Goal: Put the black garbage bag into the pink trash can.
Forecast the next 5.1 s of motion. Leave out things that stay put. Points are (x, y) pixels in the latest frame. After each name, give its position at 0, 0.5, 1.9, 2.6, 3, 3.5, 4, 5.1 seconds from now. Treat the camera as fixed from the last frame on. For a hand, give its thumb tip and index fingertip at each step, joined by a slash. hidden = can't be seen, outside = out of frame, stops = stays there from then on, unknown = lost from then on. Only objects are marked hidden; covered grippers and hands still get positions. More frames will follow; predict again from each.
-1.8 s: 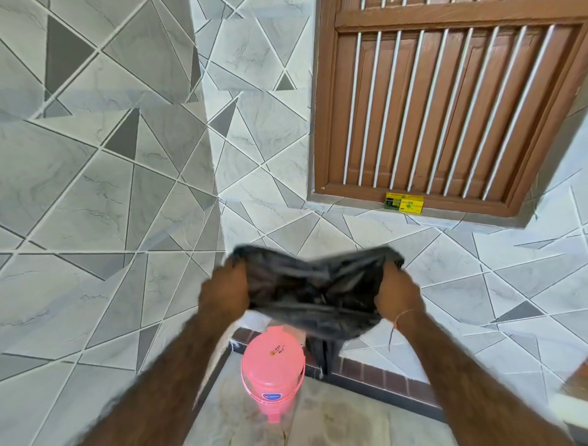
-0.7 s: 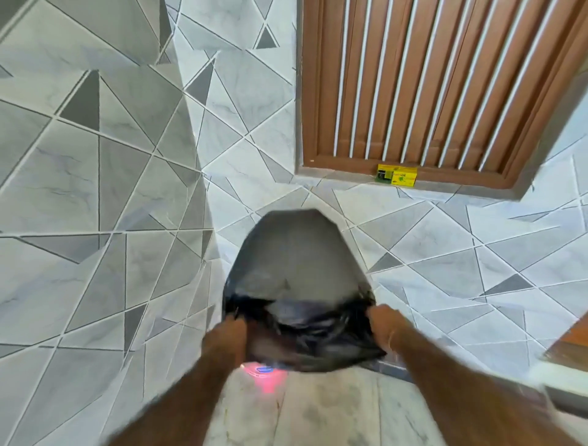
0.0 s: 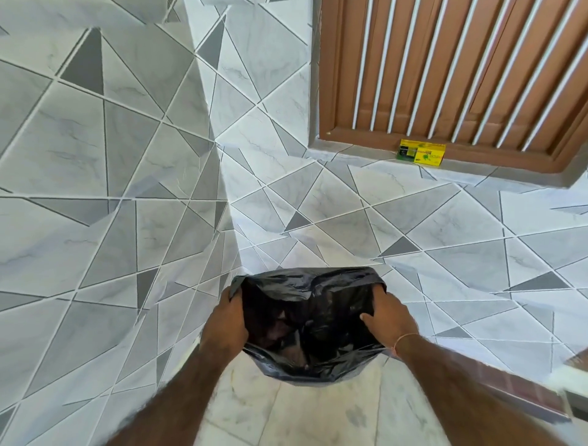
black garbage bag: (311, 324) (282, 271) (209, 250) (230, 251) (253, 262) (253, 275) (255, 287) (271, 304)
left hand: (241, 320)/(244, 280) (229, 258)/(219, 225) (189, 239)/(180, 213) (207, 244)/(204, 227) (230, 262)/(234, 244) (229, 278)/(235, 263) (240, 291)/(242, 278) (249, 308)/(243, 297)
right hand: (361, 314)/(372, 288) (322, 258)/(336, 233) (213, 247)/(229, 233) (242, 245)/(255, 228) (260, 263)/(274, 248) (246, 280)/(258, 269) (252, 292)/(264, 281) (290, 318)/(304, 306)

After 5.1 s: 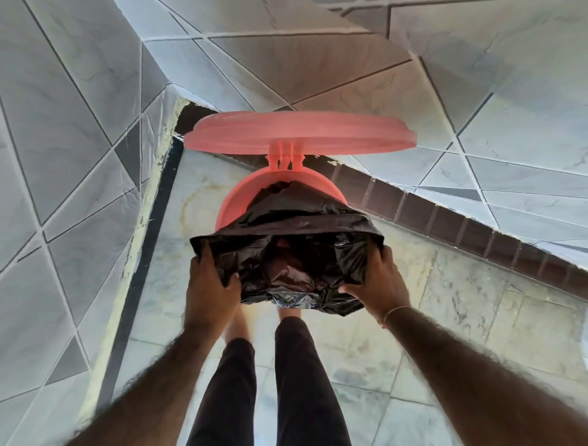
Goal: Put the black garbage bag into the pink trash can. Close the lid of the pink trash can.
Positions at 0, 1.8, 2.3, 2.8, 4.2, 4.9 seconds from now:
black garbage bag: (289, 253) (283, 233) (281, 229) (282, 231) (284, 230) (279, 281)
pink trash can lid: (300, 132) (300, 132) (300, 132) (300, 132) (300, 132) (298, 207)
left hand: (235, 276)/(211, 239) (251, 205)/(211, 203) (212, 185)/(204, 199) (230, 176)/(232, 191) (209, 257)/(226, 261) (199, 191)/(210, 192)
right hand: (340, 289)/(366, 246) (315, 177)/(315, 175) (313, 164)/(312, 170) (331, 168)/(333, 186) (363, 248)/(333, 255) (388, 197)/(384, 199)

